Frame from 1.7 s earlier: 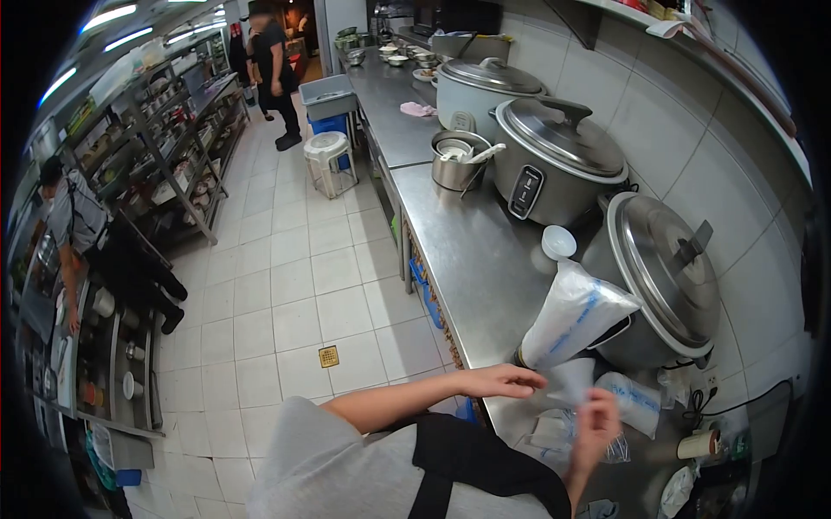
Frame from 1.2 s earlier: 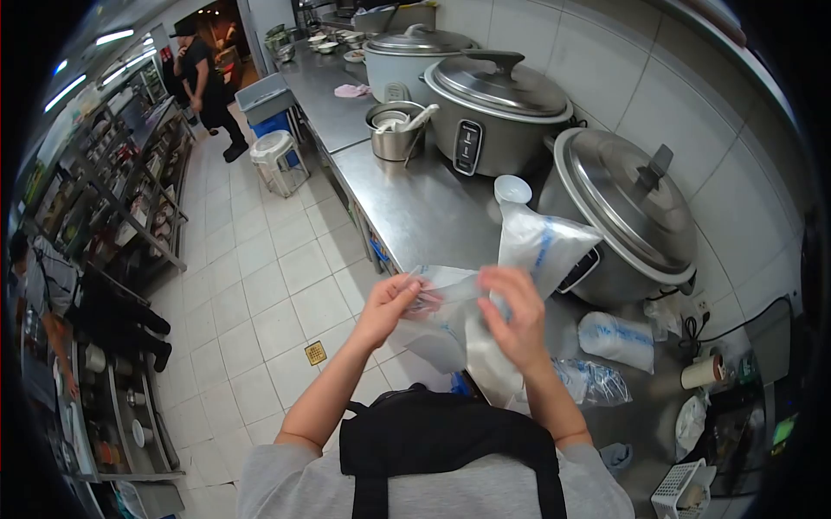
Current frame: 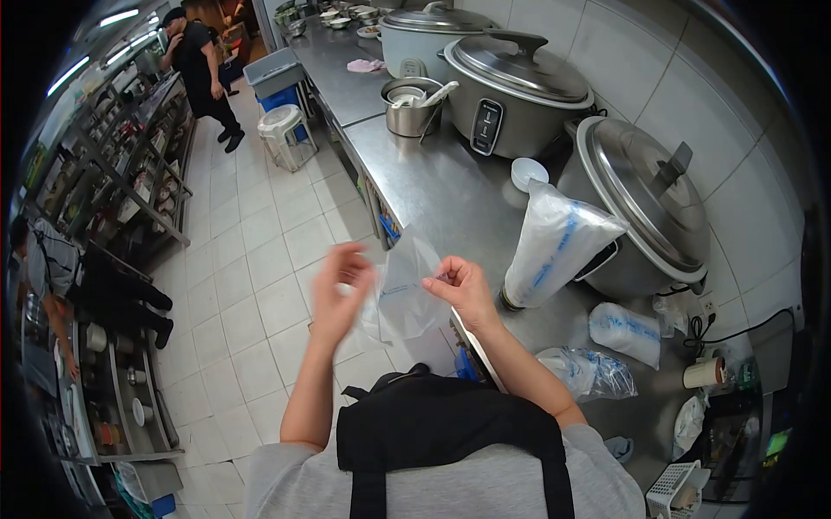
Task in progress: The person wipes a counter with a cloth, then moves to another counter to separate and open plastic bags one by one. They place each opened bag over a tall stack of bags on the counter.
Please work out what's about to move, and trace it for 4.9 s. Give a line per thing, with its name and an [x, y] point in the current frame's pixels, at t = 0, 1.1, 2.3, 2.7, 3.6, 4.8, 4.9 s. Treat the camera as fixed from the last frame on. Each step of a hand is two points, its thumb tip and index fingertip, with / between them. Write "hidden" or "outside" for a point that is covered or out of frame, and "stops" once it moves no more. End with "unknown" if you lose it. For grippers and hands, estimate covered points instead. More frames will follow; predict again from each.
clear plastic bag with blue print: [405, 292] [427, 276] [590, 262] [560, 229] [548, 245] hidden hidden
left hand: [368, 268]/[352, 237] [462, 253]/[474, 222] [549, 186]/[561, 197] [518, 241]/[526, 247] [504, 271]/[504, 271] [551, 379]/[561, 382] [553, 370]/[564, 372]
right hand: [427, 276]/[436, 278] [485, 303]/[490, 300] [612, 224]/[606, 221] [570, 252]/[566, 253] [559, 280]/[558, 278] [608, 421]/[612, 415] [621, 449]/[629, 446]

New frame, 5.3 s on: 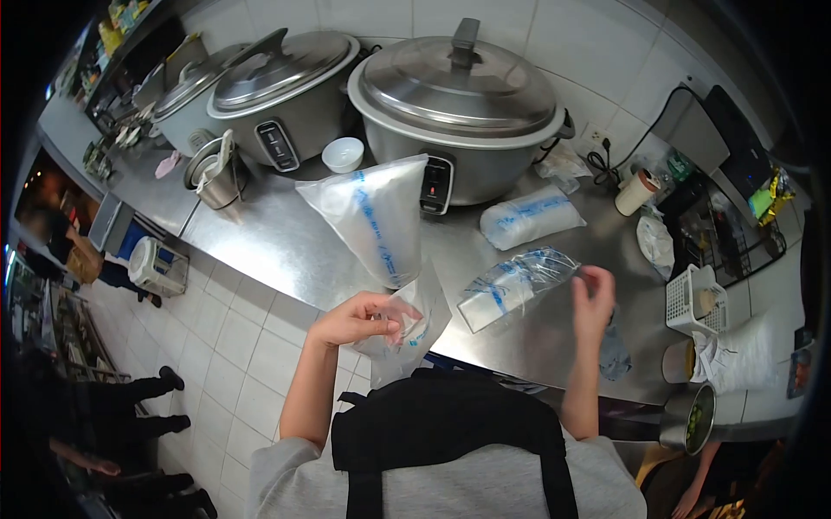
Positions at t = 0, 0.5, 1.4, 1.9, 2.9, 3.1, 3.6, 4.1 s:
clear plastic bag with blue print: [409, 331] [347, 349] [351, 371] [360, 377] [346, 351] [369, 334] [433, 227] [403, 215]
left hand: [400, 324]/[414, 317] [319, 349]/[324, 336] [324, 340]/[321, 329] [331, 354]/[333, 339] [316, 335]/[315, 332] [326, 330]/[314, 320] [331, 165]/[337, 173] [330, 198]/[345, 197]
right hand: [576, 284]/[581, 274] [371, 316]/[372, 319] [344, 317]/[335, 310] [339, 298]/[339, 296] [340, 320]/[336, 310] [385, 307]/[391, 299] [429, 167]/[429, 161] [415, 176]/[408, 177]

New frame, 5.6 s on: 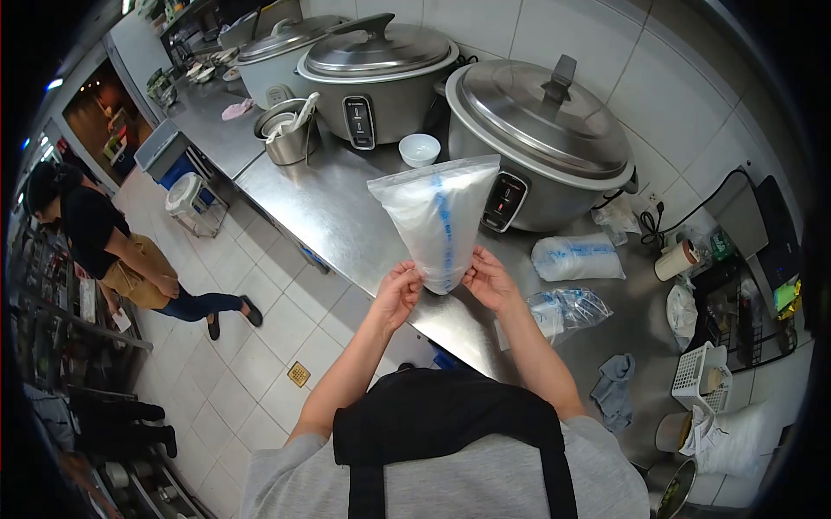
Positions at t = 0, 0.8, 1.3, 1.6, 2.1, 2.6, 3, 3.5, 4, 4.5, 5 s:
clear plastic bag with blue print: hidden hidden hidden hidden hidden [551, 324] [619, 324] [595, 312] [560, 261] [531, 240] [555, 285]
clear packet of folded plastic bags: [561, 315] [561, 315] [561, 315] [563, 319] [567, 314] [586, 310] [560, 310] [559, 317] stops
crumpled clear plastic bag: hidden hidden hidden hidden hidden hidden hidden hidden [483, 339] [492, 333] [503, 306]
left hand: [418, 268]/[413, 265] [455, 250]/[422, 209] [445, 259]/[433, 237] [413, 302]/[412, 286] [515, 332]/[528, 305] [540, 324]/[546, 312] [526, 324]/[543, 311] [587, 333]/[606, 284] [507, 298]/[504, 273] [464, 355]/[473, 343] [492, 303]/[492, 276]
right hand: [474, 256]/[474, 248] [447, 279]/[470, 244] [451, 294]/[471, 260] [512, 343]/[524, 323] [534, 330]/[535, 324] [565, 324]/[565, 322] [676, 347]/[670, 346] [627, 305]/[615, 305] [623, 242]/[617, 236] [617, 221]/[603, 211] [642, 282]/[630, 281]

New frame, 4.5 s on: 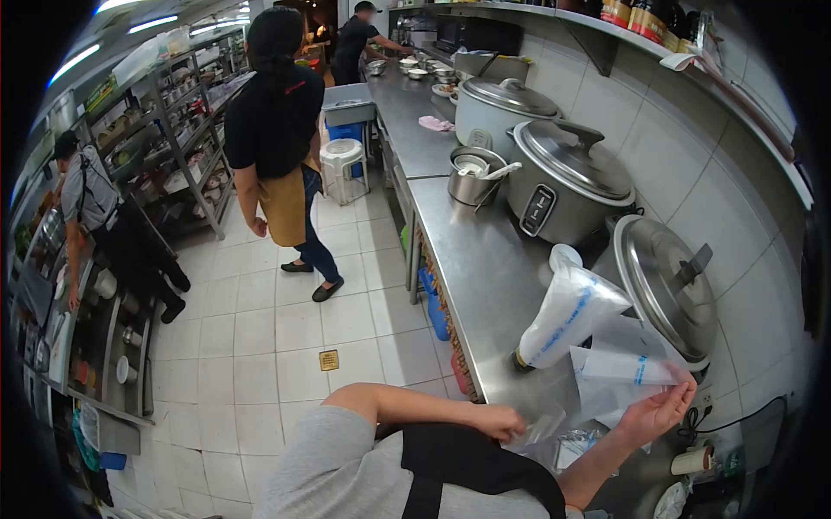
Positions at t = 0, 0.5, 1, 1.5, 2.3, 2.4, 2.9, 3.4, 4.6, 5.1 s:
clear plastic bag with blue print: [626, 370] [621, 410] [470, 406] [392, 427] [257, 403] [263, 397] [347, 356] [399, 399] [297, 405] [256, 410]
crumpled clear plastic bag: [539, 431] [557, 417] [572, 404] [572, 404] [572, 404] [572, 404] [572, 404] [572, 404] hidden hidden
left hand: [507, 434]/[520, 429] [557, 408]/[566, 388] [450, 368]/[491, 381] [397, 414]/[401, 411] [234, 381]/[238, 385] [241, 373]/[244, 379] [315, 339]/[317, 344] [396, 379]/[405, 360] [270, 404]/[263, 392] [240, 417]/[230, 412]
right hand: [684, 383]/[679, 372] [676, 434]/[669, 431] [449, 444]/[446, 441] [410, 402]/[420, 369] [285, 396]/[291, 397] [293, 390]/[298, 386] [395, 356]/[391, 351] [420, 359]/[425, 354] [276, 373]/[281, 370] [236, 389]/[239, 385]

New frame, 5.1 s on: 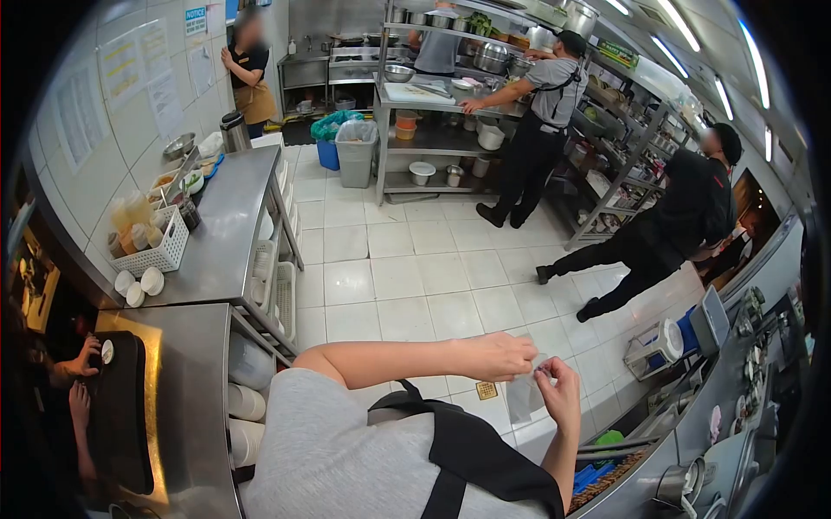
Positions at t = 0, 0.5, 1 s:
clear plastic bag with blue print: [525, 392] [558, 389] [523, 423]
left hand: [513, 375]/[518, 366] [541, 379]/[538, 374] [519, 401]/[518, 398]
right hand: [540, 369]/[542, 369] [586, 387]/[587, 386] [536, 408]/[542, 401]

